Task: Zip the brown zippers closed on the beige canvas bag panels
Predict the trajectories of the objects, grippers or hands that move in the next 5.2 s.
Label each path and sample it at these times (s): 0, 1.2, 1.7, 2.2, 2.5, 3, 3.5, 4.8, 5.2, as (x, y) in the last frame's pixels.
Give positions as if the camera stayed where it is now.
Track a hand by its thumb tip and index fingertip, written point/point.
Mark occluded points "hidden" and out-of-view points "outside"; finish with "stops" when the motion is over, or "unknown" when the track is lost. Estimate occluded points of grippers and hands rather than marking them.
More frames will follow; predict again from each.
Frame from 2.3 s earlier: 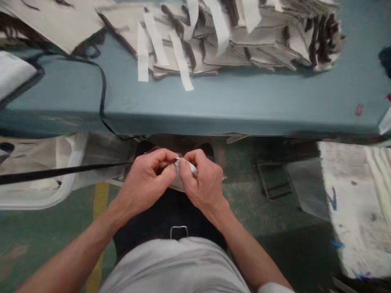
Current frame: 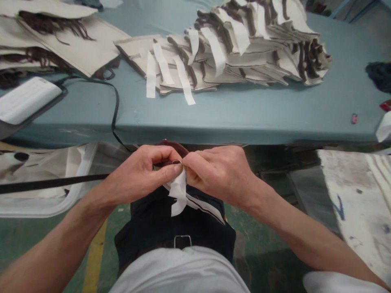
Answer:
beige canvas bag panel with brown zippers: (192, 194) (195, 198) (197, 200) (194, 195) (193, 197) (195, 199) (202, 206) (175, 147) (204, 178)
white fabric strip: (178, 191) (178, 197) (184, 201) (185, 197) (184, 198) (188, 202) (197, 204) hidden (205, 202)
left hand: (181, 168)/(173, 178) (185, 173)/(175, 183) (182, 177)/(181, 182) (177, 182)/(187, 187) (183, 173)/(182, 183) (186, 188)/(182, 197) (193, 174)/(174, 183) (183, 177)/(175, 175) (204, 184)/(189, 184)
right hand: (191, 163)/(194, 176) (190, 172)/(190, 173) (191, 181)/(193, 184) (191, 176)/(197, 183) (191, 177)/(194, 184) (195, 181)/(197, 188) (194, 165)/(214, 180) (179, 186)/(205, 186) (224, 168)/(238, 179)

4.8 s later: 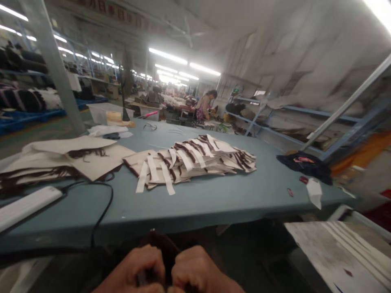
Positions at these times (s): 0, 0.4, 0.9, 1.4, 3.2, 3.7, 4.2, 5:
beige canvas bag panel with brown zippers: (160, 248) (185, 286) outside (174, 279) hidden hidden hidden (163, 277)
white fabric strip: (142, 177) (142, 177) (142, 177) (142, 177) (145, 184) (144, 182) (151, 214) (165, 252)
left hand: (165, 288)/(156, 287) outside outside (167, 266)/(175, 265) unknown
right hand: outside (202, 268)/(217, 281) (175, 276)/(188, 280) (193, 249)/(204, 256) (142, 163)/(146, 163) (137, 162)/(139, 166) (144, 191)/(152, 202) (174, 244)/(174, 258)

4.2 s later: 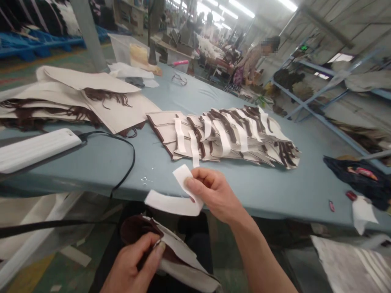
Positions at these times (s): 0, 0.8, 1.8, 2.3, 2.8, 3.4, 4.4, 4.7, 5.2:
white fabric strip: (180, 199) (205, 274) outside outside outside (193, 289) outside outside outside
right hand: (183, 179)/(187, 189) (221, 272)/(216, 285) (185, 291)/(179, 275) outside (198, 285)/outside (188, 271)/(192, 278) outside outside outside

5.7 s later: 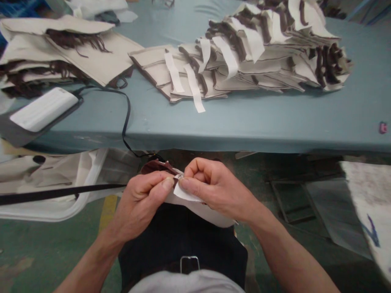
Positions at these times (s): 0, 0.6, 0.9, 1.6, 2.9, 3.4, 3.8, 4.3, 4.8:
beige canvas bag panel with brown zippers: (191, 202) (190, 198) (190, 198) (194, 199) (195, 210) (199, 219) (200, 227) (204, 230) (207, 227)
white fabric strip: (185, 191) (186, 187) (187, 188) (188, 189) (195, 190) (202, 208) (201, 210) (204, 215) (207, 206)
left hand: (172, 179)/(176, 199) (177, 186)/(177, 192) (178, 187)/(181, 193) (178, 184)/(182, 191) (177, 184)/(181, 191) (182, 190)/(186, 202) (180, 184)/(179, 195) (198, 194)/(183, 205) (195, 189)/(197, 189)
right hand: (173, 185)/(188, 186) (176, 180)/(187, 184) (178, 182)/(188, 186) (173, 182)/(188, 184) (198, 157)/(190, 167) (186, 190)/(207, 190) (186, 188)/(205, 188) (193, 193)/(207, 197) (197, 187)/(207, 187)

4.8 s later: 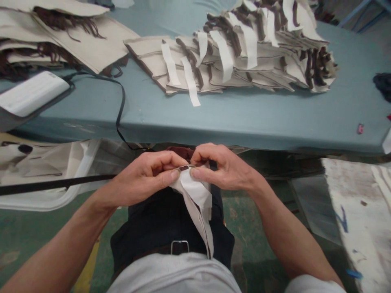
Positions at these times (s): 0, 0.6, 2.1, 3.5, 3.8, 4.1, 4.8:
beige canvas bag panel with brown zippers: (195, 208) (187, 196) (183, 211) (187, 205) (190, 203) (193, 192) (170, 166)
white fabric strip: (197, 190) (193, 186) (199, 218) (186, 190) (189, 190) (185, 177) (180, 180)
left hand: (185, 174)/(187, 176) (173, 165)/(191, 164) (183, 185)/(165, 193) (182, 151)/(161, 169) (192, 159)/(157, 176) (180, 154)/(151, 177) (161, 157)/(147, 180)
right hand: (187, 173)/(197, 174) (181, 169)/(196, 168) (186, 194)/(195, 197) (186, 166)/(193, 172) (181, 163)/(193, 166) (182, 141)/(180, 146) (185, 190)/(201, 204)

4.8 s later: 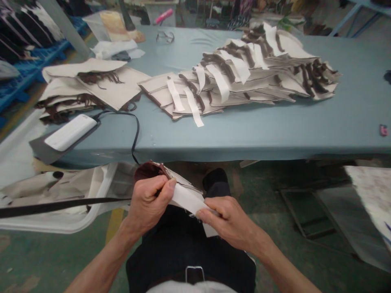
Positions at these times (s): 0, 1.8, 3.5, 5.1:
beige canvas bag panel with brown zippers: (180, 187) (91, 233) (13, 194) (13, 194)
white fabric strip: (189, 200) (136, 230) hidden hidden
beige canvas bag panel with brown zippers: (158, 91) (158, 91) (158, 91) (149, 154)
left hand: (172, 179)/(160, 202) (122, 203)/(103, 246) (142, 112)/(148, 119) (161, 116)/(155, 150)

